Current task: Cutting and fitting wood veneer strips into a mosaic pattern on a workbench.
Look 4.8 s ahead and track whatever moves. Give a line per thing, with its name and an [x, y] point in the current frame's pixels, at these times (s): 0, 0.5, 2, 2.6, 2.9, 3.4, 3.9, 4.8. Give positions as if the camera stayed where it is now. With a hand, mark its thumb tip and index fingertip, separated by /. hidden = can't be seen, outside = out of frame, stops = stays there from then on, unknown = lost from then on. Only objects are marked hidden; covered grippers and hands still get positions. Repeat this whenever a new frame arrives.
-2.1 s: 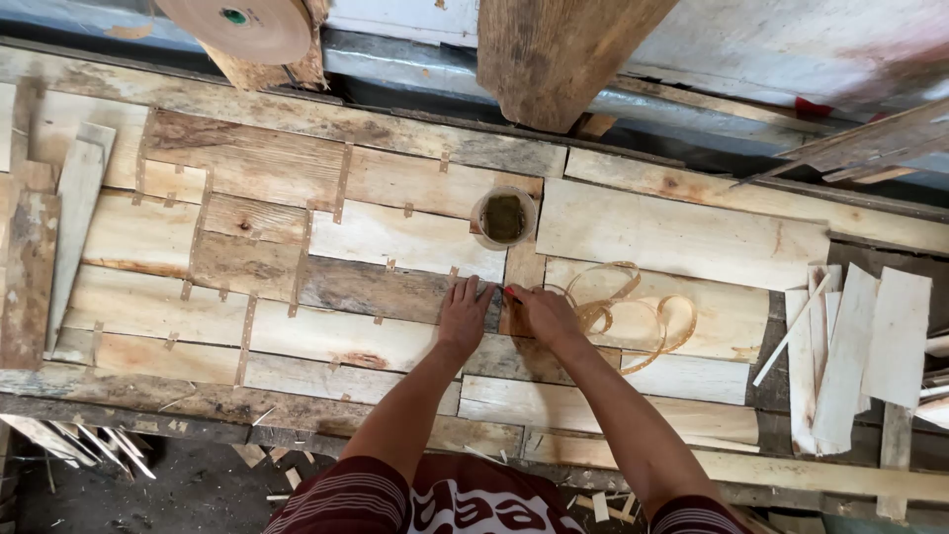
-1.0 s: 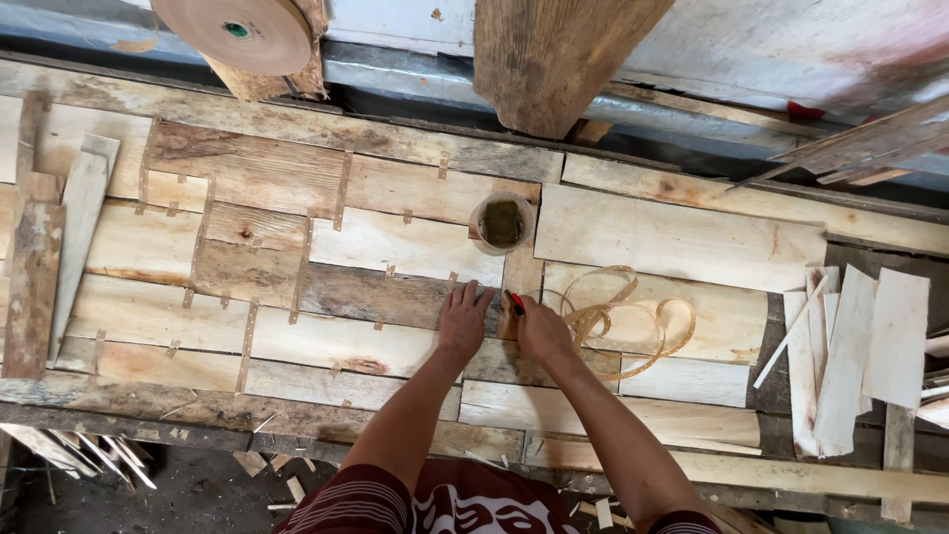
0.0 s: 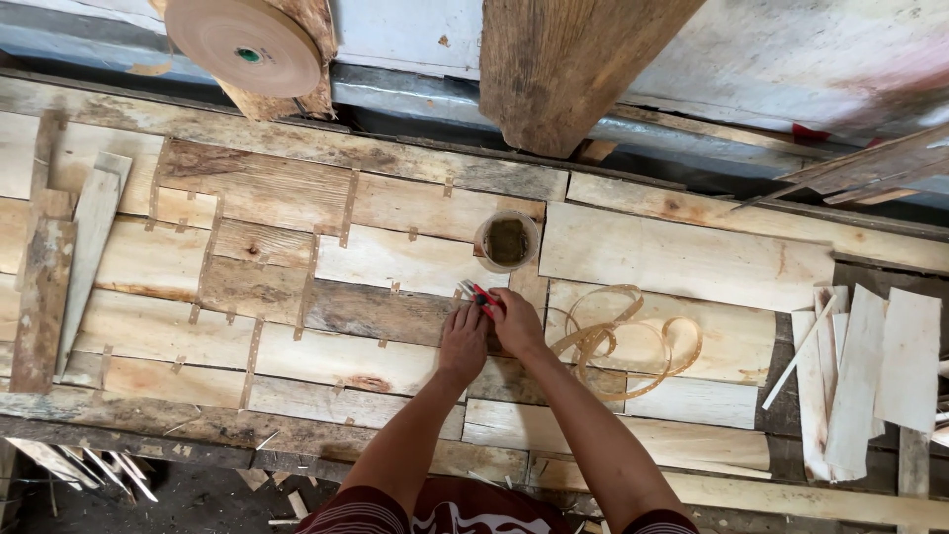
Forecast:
plastic cup with sponge: [507, 240] [505, 243] [433, 259] stops
small tan veneer piece: [528, 285] hidden [506, 314] [520, 308] stops
left hand: [483, 337]/[484, 310] [483, 341]/[479, 315] [488, 337]/[487, 301] [498, 337]/[488, 305] [500, 339]/[488, 306] [503, 340]/[488, 305] [501, 341]/[489, 305] [508, 354]/[494, 304]
right hand: [494, 305]/[492, 290] [495, 281]/[496, 277] [501, 290]/[515, 266] [524, 290]/[537, 271] [519, 288]/[536, 271] [522, 292]/[537, 279] [521, 292]/[539, 279] [527, 283]/[541, 275]

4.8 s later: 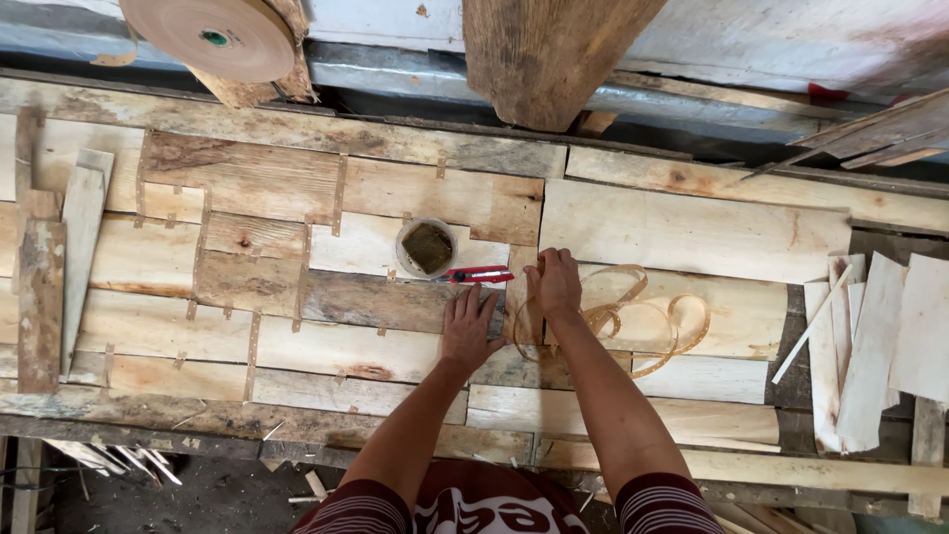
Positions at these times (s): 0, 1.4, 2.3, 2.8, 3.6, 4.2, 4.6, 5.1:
red utility knife: [479, 274] [540, 290] [528, 308] [525, 306] [527, 306] [543, 260] stops
right hand: [527, 268]/[541, 258] [551, 305]/[547, 288] [548, 327]/[539, 307] [547, 325]/[536, 305] [543, 321]/[537, 310] [551, 271]/[548, 260] stops

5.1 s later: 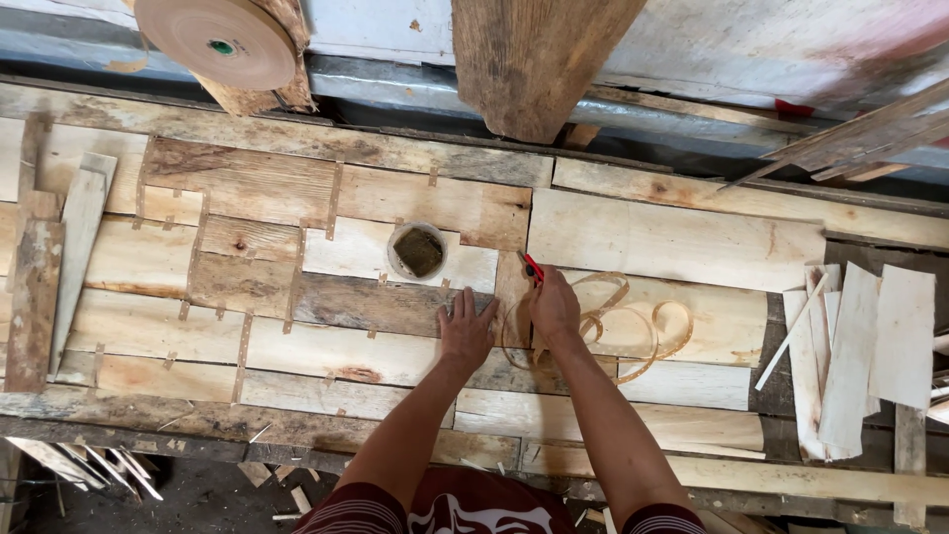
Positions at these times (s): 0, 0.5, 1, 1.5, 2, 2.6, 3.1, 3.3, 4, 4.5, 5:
red utility knife: [532, 268] [532, 268] [524, 246] [524, 250] [542, 256] [521, 254] [521, 273] [520, 276] [525, 256] [518, 257] [515, 257]
left hand: [490, 334]/[495, 296] [491, 330]/[491, 291] [491, 335]/[485, 289] [501, 307]/[489, 264] [503, 309]/[487, 255] stops
right hand: [539, 285]/[541, 273] [540, 285]/[539, 275] [526, 259]/[533, 251] [527, 264]/[533, 255] [547, 266]/[545, 256] [530, 259]/[526, 251] [532, 279]/[528, 270] [531, 286]/[530, 274] [540, 263]/[532, 254] [531, 260]/[526, 255] [530, 262]/[522, 255]

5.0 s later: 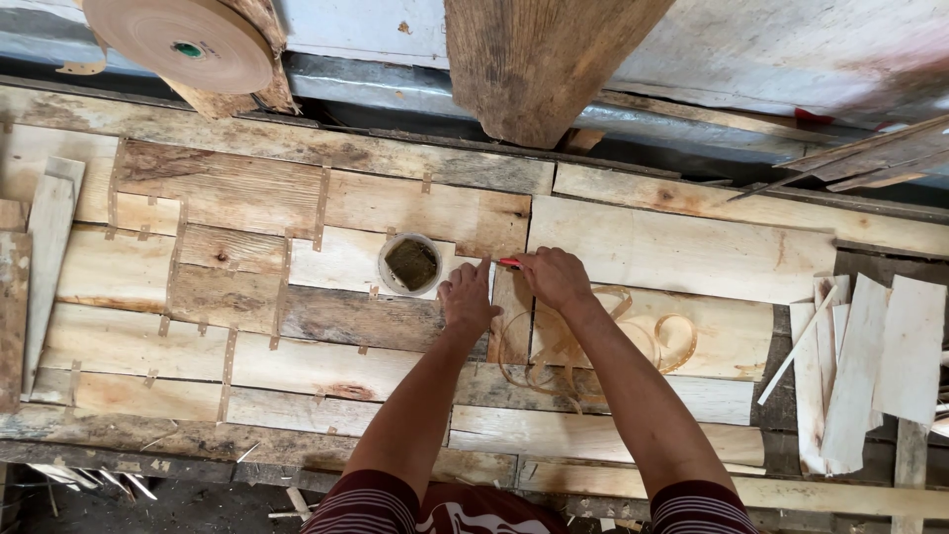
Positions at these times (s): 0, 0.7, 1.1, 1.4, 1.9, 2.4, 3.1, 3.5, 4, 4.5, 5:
red utility knife: [510, 263] [513, 262] [513, 262] [515, 262] [514, 262] [517, 263] [526, 262] [535, 263] [520, 262] stops
right hand: [525, 268]/[517, 260] [529, 260]/[518, 258] [535, 266]/[515, 257] [536, 265]/[516, 258] [531, 263]/[517, 260] [540, 270]/[521, 259] [545, 267]/[536, 264] [556, 264]/[546, 261] [534, 262]/[520, 263] [536, 267]/[524, 260] [548, 268]/[536, 264]

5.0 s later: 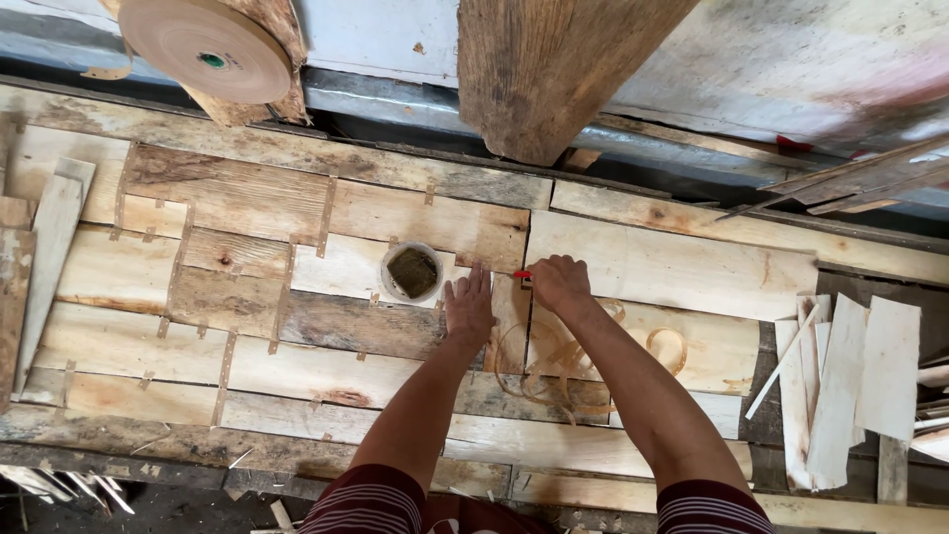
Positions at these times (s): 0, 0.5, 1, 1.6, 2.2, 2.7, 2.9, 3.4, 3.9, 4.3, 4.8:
red utility knife: [523, 274] [528, 275] [522, 270] [515, 273] [516, 273] [525, 273] [527, 272] [552, 254] [565, 252] [573, 270] [573, 270]
right hand: [544, 281]/[532, 277] [547, 284]/[542, 281] [539, 271]/[530, 267] [533, 275]/[521, 274] [534, 274]/[520, 274] [544, 280]/[537, 273] [547, 284]/[545, 284] [563, 259]/[564, 262] [573, 266]/[578, 253] [517, 275]/[519, 273] [498, 278]/[489, 262]

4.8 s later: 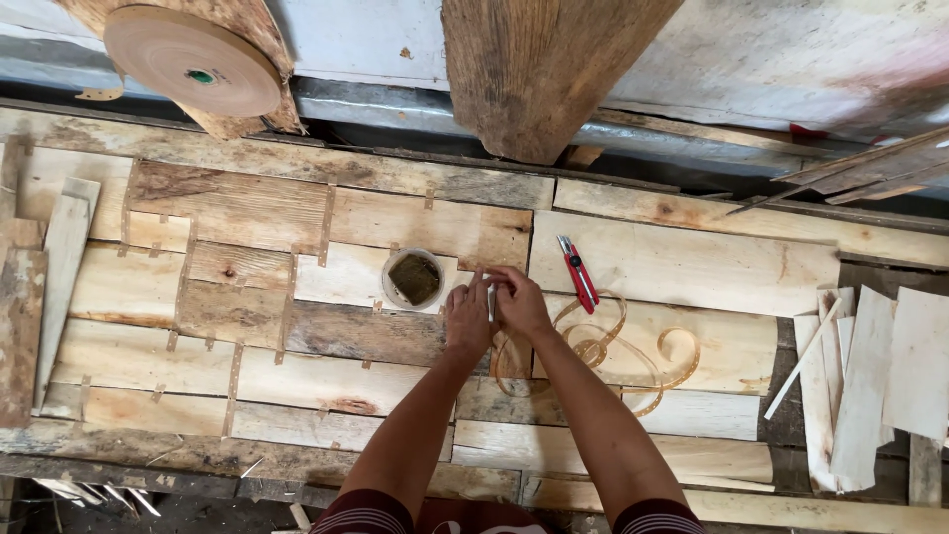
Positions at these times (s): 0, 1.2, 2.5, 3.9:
red utility knife: [578, 274] [552, 266] [522, 320] [530, 240]
right hand: [499, 285]/[490, 268] [557, 279]/[556, 263] [536, 332]/[528, 322] [535, 253]/[532, 240]

